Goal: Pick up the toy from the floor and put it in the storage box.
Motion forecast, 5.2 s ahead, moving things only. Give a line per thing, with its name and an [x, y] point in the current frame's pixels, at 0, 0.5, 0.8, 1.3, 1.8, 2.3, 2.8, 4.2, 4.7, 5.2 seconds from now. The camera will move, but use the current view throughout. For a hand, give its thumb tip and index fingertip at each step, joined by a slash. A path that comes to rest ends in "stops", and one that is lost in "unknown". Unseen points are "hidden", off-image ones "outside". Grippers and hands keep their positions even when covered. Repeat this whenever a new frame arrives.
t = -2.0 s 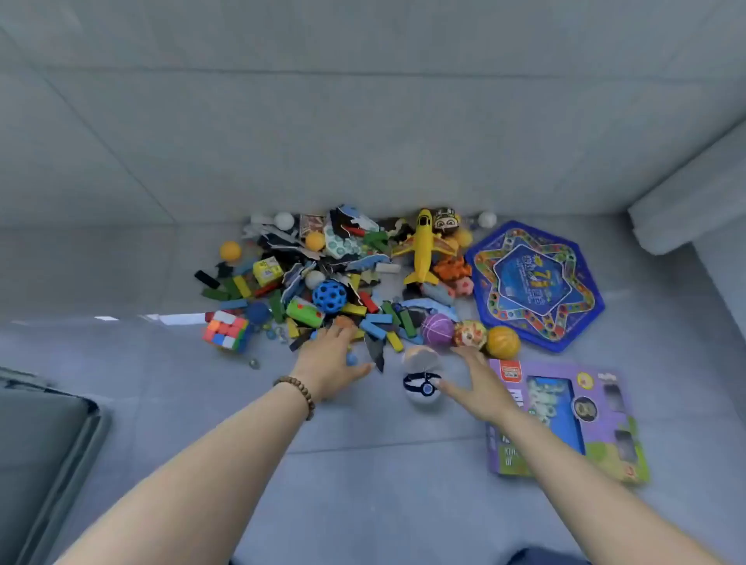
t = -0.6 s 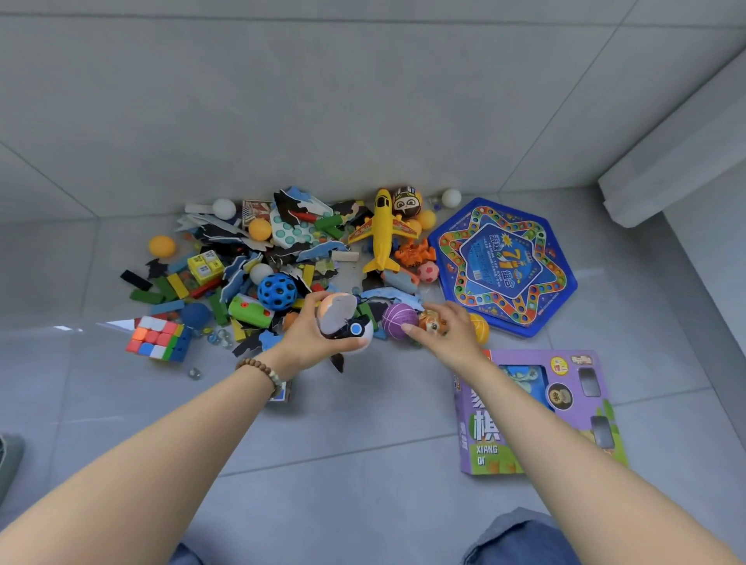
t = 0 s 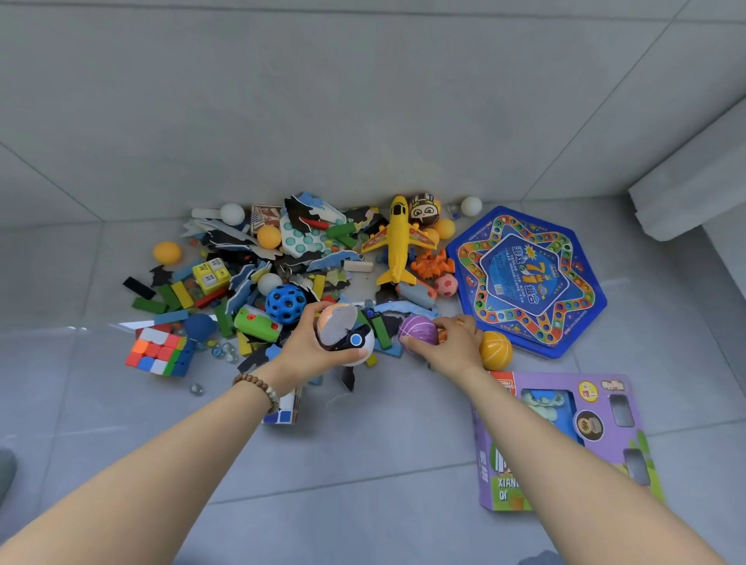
white and black Poke Ball toy: [346, 334] [162, 214] hidden outside outside stops
purple ball: [417, 333] [268, 160] hidden outside outside stops
cartoon patterned ball: [444, 335] [339, 229] outside outside outside stops
bright stickerless Rubik's cube: [161, 352] [161, 352] [161, 352] [161, 352] [161, 352] [161, 352] [161, 352] outside hidden outside
white-edged Rubik's cube: [281, 407] [281, 407] [281, 407] [281, 407] [281, 407] [281, 407] [281, 407] [216, 313] outside outside
left hand: [363, 351]/[335, 307] [131, 235]/[93, 143] unknown
right hand: [402, 334]/[430, 322] [213, 145]/[254, 166] unknown

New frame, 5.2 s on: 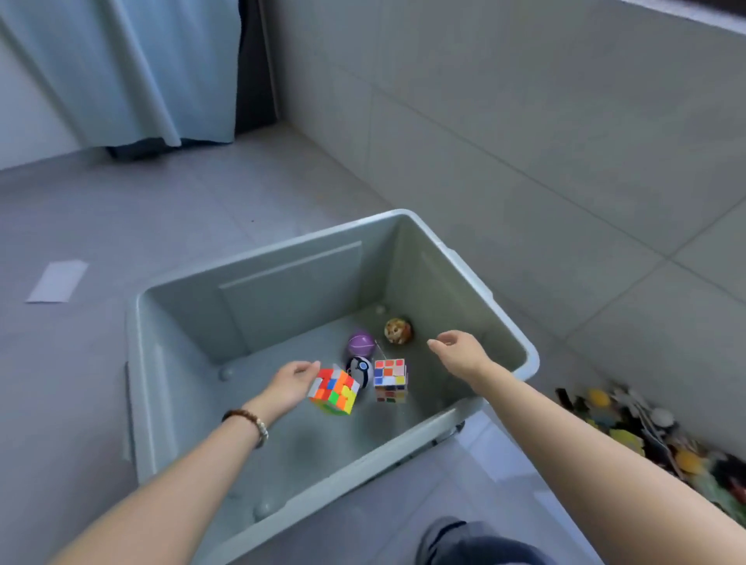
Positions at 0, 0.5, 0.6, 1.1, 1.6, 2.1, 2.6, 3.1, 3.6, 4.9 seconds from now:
bright stickerless Rubik's cube: [335, 390] [357, 431] stops
blue ball with holes: [695, 532] [695, 532] [695, 532] [695, 532] [704, 535] [732, 527] outside outside outside hidden
small yellow-orange basketball: outside outside outside outside outside outside outside outside outside [368, 339]
left hand: [318, 363]/[319, 371] [462, 312]/[456, 315] [537, 316]/[523, 315] outside/[738, 463] [715, 559]/[715, 518] outside/[734, 505] outside outside outside [433, 323]/[415, 303]
right hand: [428, 339]/[435, 340] [563, 322]/[562, 303] [641, 348]/[639, 323] outside outside outside outside outside outside [482, 317]/[481, 316]

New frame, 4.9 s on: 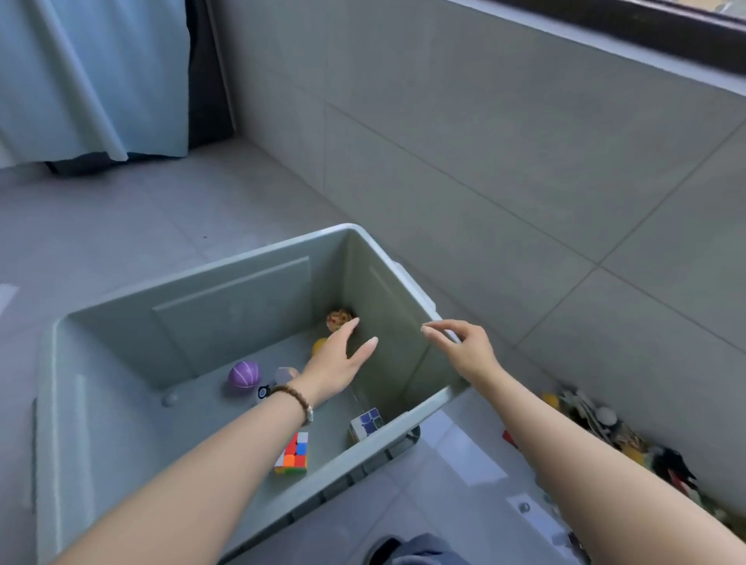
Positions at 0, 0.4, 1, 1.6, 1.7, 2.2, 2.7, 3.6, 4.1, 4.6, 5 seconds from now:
gray-green storage box: [251, 390] [259, 370] [353, 358] [381, 347] [379, 344] [350, 320] [358, 334] stops
small yellow puzzle cube: [575, 444] [575, 444] [575, 444] [575, 444] [575, 444] [575, 444] [578, 444] [567, 437] [700, 383] [376, 356] [357, 376]
green and white toy: [596, 513] [596, 513] [596, 513] [596, 513] [596, 513] [596, 513] [597, 512] [597, 510] [742, 427] [452, 363] [424, 374]
left hand: [374, 339]/[358, 318] [428, 309]/[422, 287] [555, 329]/[550, 310] [690, 442]/[683, 412] [670, 477]/[670, 426] [601, 433]/[608, 373] [595, 454]/[587, 422] [577, 451]/[569, 430] [708, 405]/[688, 371] [379, 372]/[370, 349] [356, 389]/[351, 367]
right hand: [422, 330]/[422, 329] [443, 326]/[441, 321] [577, 346]/[570, 341] outside outside [659, 479]/[656, 481] [611, 515]/[611, 510] [590, 505]/[596, 506] [741, 415]/[717, 415] [460, 355]/[459, 360] [453, 357]/[448, 350]

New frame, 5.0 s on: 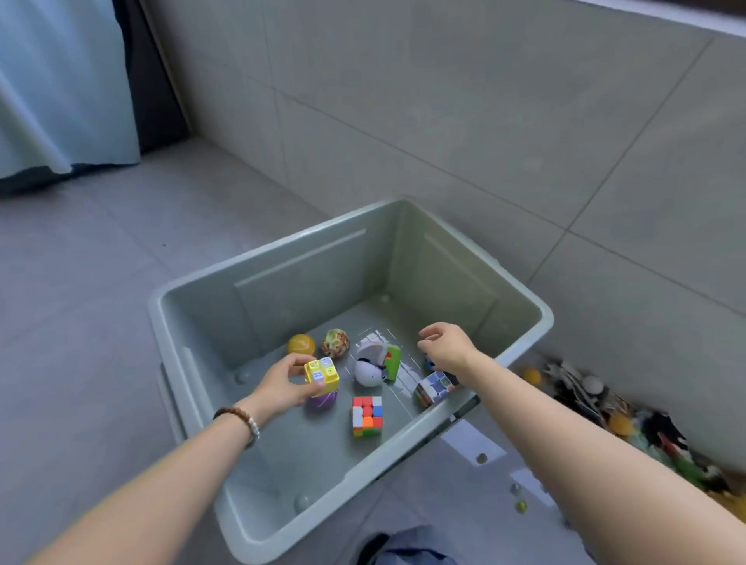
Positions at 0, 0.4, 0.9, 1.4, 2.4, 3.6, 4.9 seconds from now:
small yellow puzzle cube: [322, 374] [333, 418] stops
plain blue ball: [539, 446] [539, 446] [539, 446] [540, 443] [535, 381] [599, 312] [406, 380]
orange ping-pong ball: [532, 376] [532, 376] [532, 376] [532, 376] hidden [628, 287] [433, 394]
orange ping-pong ball: [620, 424] [620, 424] [620, 424] [620, 424] [618, 424] [670, 324] hidden
white ping-pong ball: [609, 461] [609, 461] [609, 461] [609, 461] [655, 443] outside hidden
left hand: [323, 387]/[317, 365] [343, 364]/[329, 344] [590, 364]/[572, 334] [564, 451]/[559, 427] [556, 388]/[549, 381] [647, 286]/[623, 284] [486, 275]/[477, 279]
right hand: [423, 343]/[419, 336] [462, 334]/[462, 317] [692, 424]/[695, 400] [637, 485]/[638, 474] [643, 413]/[637, 423] [724, 307]/[693, 308] [602, 307]/[602, 286]

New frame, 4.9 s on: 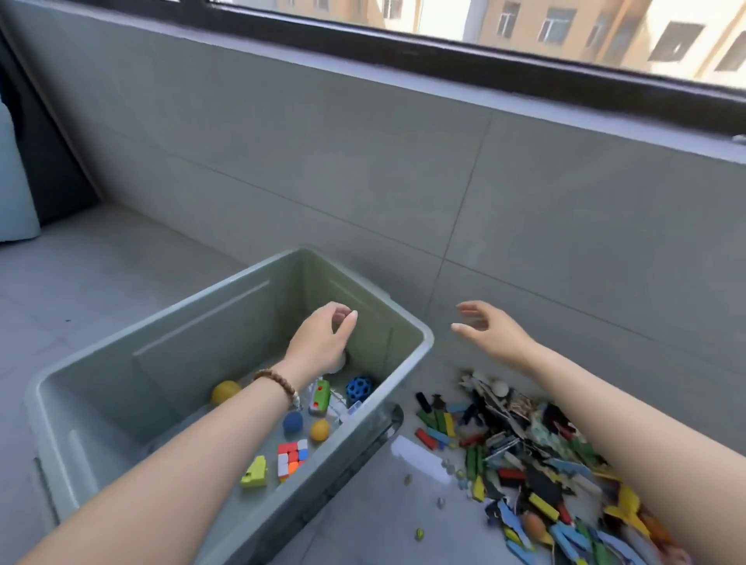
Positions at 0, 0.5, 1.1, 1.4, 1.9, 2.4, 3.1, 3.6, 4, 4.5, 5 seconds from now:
white ping-pong ball: [500, 388] [500, 388] [499, 388] [506, 388] [520, 405] [520, 403] [511, 332] [238, 347] [207, 419] hidden hidden
white and teal pop-it toy with loose pieces: [548, 437] [548, 437] [548, 437] [545, 431] [544, 437] [555, 437] [551, 359] [276, 368] [244, 424] [260, 428] [260, 428]
left hand: [353, 312]/[351, 315] [502, 371]/[488, 360] [506, 390]/[498, 380] [514, 393]/[503, 383] [531, 401]/[518, 403] [531, 398]/[517, 399] [526, 327]/[511, 332] [251, 338]/[246, 347] [223, 410]/[209, 411] [339, 335]/[335, 326] [497, 386]/[490, 368]
right hand: [450, 324]/[454, 305] [564, 412]/[573, 399] [554, 420]/[560, 419] [563, 418]/[568, 422] [546, 426]/[561, 432] [564, 426]/[559, 432] [554, 339]/[547, 351] [284, 346]/[298, 353] [277, 397]/[304, 392] [443, 316]/[454, 290] [594, 433]/[608, 414]

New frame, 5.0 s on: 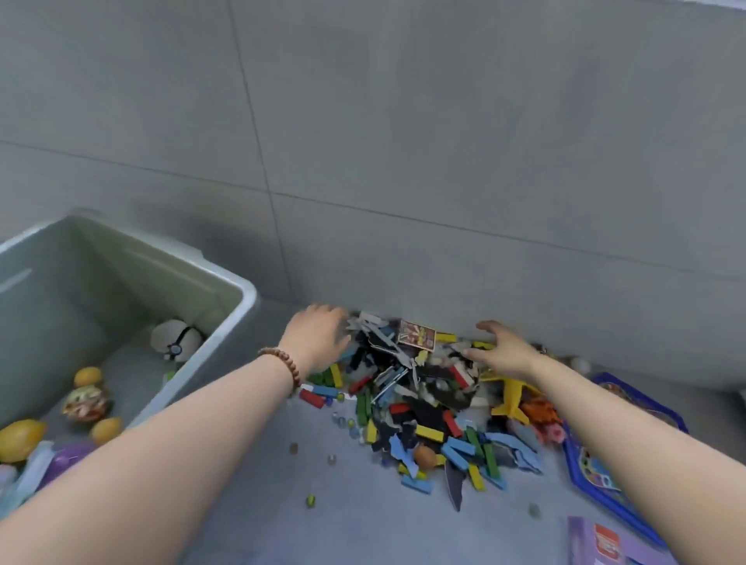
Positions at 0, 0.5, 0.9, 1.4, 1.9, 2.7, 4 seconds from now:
bunch of blue and yellow puzzle pieces: [388, 380] [389, 378] [395, 379] [365, 358] [345, 342] [337, 331] [44, 476]
bunch of blue and black puzzle pieces: [380, 343] [380, 343] [380, 343] [380, 343] [377, 336] [396, 317] [62, 435]
left hand: [351, 328]/[347, 309] [397, 390]/[380, 369] [397, 374]/[386, 365] [373, 361]/[353, 367] [353, 339]/[347, 352] [345, 327]/[341, 341] outside
right hand: [458, 350]/[475, 324] [429, 377]/[437, 364] [429, 373]/[432, 363] [424, 361]/[426, 356] [376, 349]/[386, 332] [390, 320]/[391, 329] [99, 369]/[133, 348]

